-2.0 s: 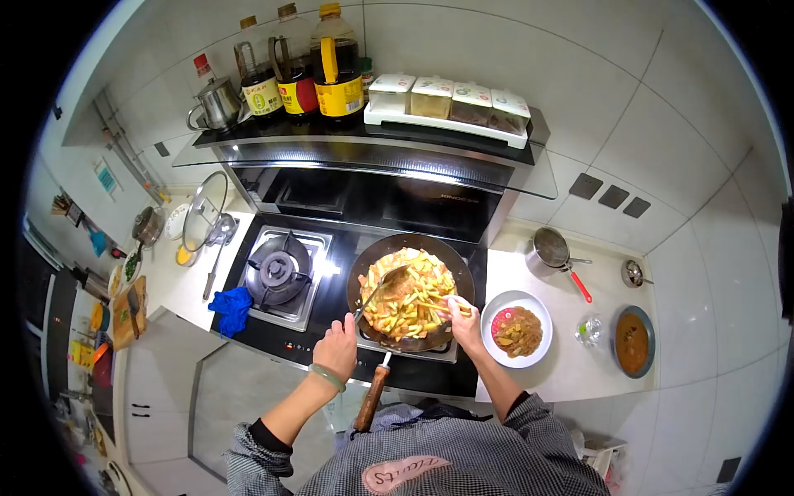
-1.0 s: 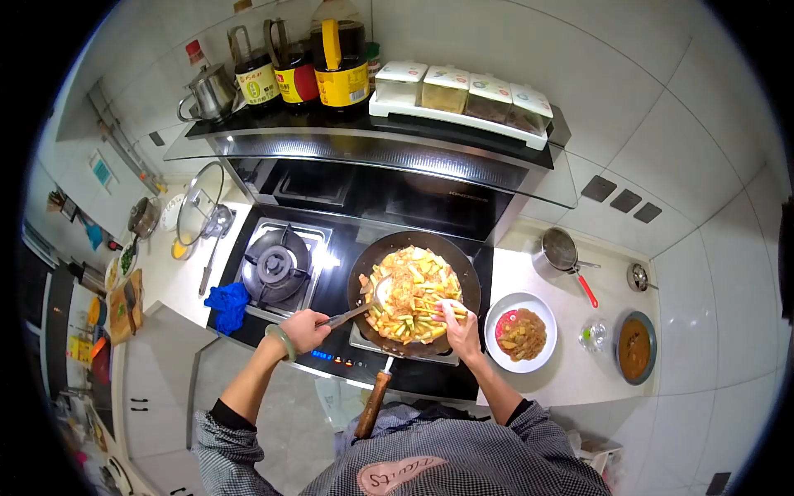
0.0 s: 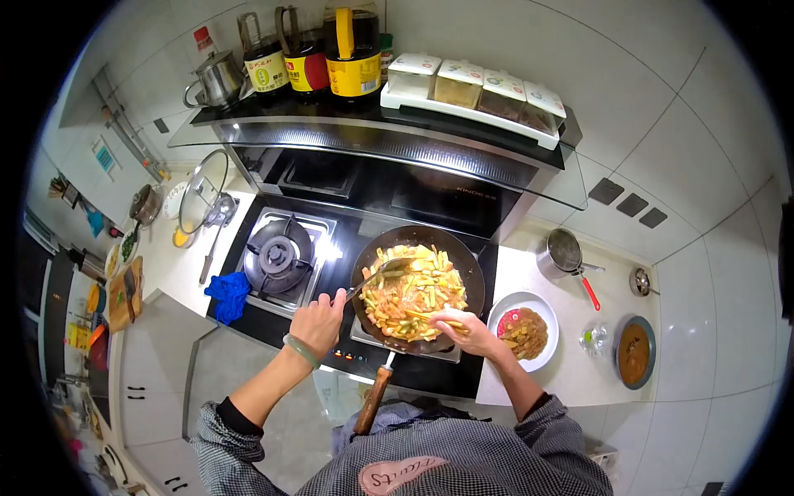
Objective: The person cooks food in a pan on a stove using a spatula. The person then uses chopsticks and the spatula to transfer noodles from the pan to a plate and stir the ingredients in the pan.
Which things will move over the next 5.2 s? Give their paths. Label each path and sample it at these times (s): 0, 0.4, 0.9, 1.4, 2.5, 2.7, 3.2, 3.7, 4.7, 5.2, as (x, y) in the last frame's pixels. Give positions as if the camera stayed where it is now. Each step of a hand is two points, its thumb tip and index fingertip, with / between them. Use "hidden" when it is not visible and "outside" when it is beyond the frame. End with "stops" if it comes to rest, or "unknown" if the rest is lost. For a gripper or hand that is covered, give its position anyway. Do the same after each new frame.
metal spatula: (370, 279) (371, 285) (375, 304) (368, 323) (356, 320) (354, 317) (352, 319) (376, 330) stops
pair of wooden chopsticks: (437, 319) (440, 320) (450, 314) (447, 337) (470, 314) (450, 296) (442, 286) (439, 319) (457, 284) (455, 294)
left hand: (330, 319)/(338, 290) (329, 323)/(335, 299) (344, 325)/(339, 327) (340, 341)/(338, 342) (324, 339)/(322, 337) (319, 334)/(319, 336) (321, 340)/(321, 339) (348, 354)/(350, 357) (326, 351)/(335, 352) (329, 350)/(333, 361)
right hand: (440, 325)/(433, 321) (441, 325)/(436, 318) (458, 316)/(450, 312) (452, 342)/(447, 339) (480, 319)/(475, 316) (459, 298)/(449, 291) (454, 277)/(449, 284) (450, 324)/(444, 323) (469, 279)/(459, 282) (462, 284)/(453, 291)

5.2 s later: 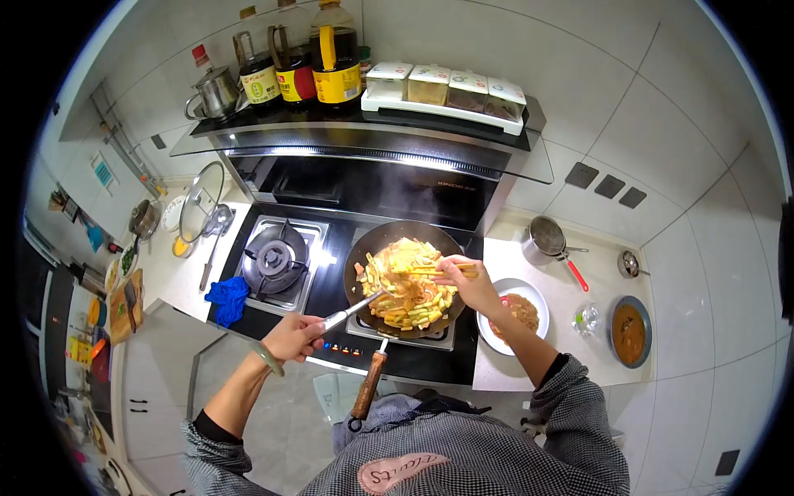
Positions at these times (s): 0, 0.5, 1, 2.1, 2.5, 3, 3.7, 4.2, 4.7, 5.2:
metal spatula: (363, 303) (361, 302) (359, 311) (365, 300) (367, 294) (369, 287) (373, 284) (393, 303) (439, 285) (495, 326)
pair of wooden chopsticks: (438, 272) (440, 312) (430, 291) (445, 279) (451, 273) (469, 261) (489, 257) (484, 281) (551, 273) (562, 321)
clump of noodles with vegetables: hidden hidden hidden (402, 266) (405, 256) (413, 240) (422, 228) (431, 254) (477, 231) (520, 311)
left hand: (323, 327)/(327, 338) (330, 339)/(327, 329) (334, 336)/(332, 331) (330, 332)/(340, 331) (326, 330)/(338, 331) (319, 325)/(332, 323) (317, 325)/(329, 329) (350, 338)/(359, 334) (374, 325)/(388, 321) (472, 341)/(467, 337)
right hand: (444, 262)/(436, 270) (450, 304)/(446, 305) (440, 290)/(431, 292) (448, 284)/(445, 286) (457, 277)/(452, 280) (476, 269)/(469, 267) (496, 265)/(485, 262) (490, 286)/(483, 286) (556, 283)/(548, 278) (569, 326)/(561, 324)

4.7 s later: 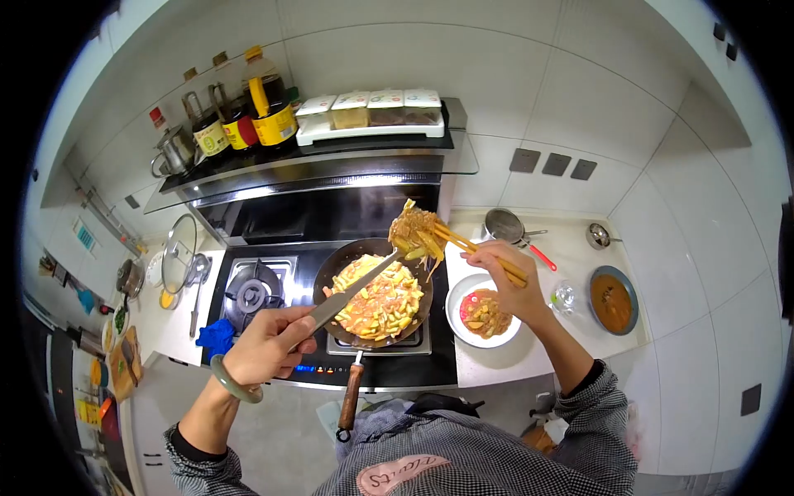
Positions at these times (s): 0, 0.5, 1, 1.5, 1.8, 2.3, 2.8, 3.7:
metal spatula: (363, 280) (451, 318) (450, 311) (438, 313) (353, 304) (337, 343) (328, 342) (311, 274)
pair of wooden chopsticks: (476, 252) (522, 301) (513, 326) (523, 315) (448, 301) (377, 283) (372, 285) (413, 309)
clump of noodles with vegetables: (417, 233) (486, 302) (486, 310) stops
left hand: (311, 322)/(328, 320) (430, 335)/(427, 333) (423, 344)/(430, 323) (399, 361)/(396, 345) (325, 368)/(322, 355) (321, 407)/(318, 398) (311, 398)/(308, 389) (292, 300)/(290, 299)
right hand: (483, 260)/(475, 257) (529, 304)/(522, 304) (519, 324)/(513, 325) (539, 317)/(531, 316) (464, 303)/(455, 303) (387, 281)/(382, 283) (399, 272)/(392, 279) (421, 302)/(417, 303)

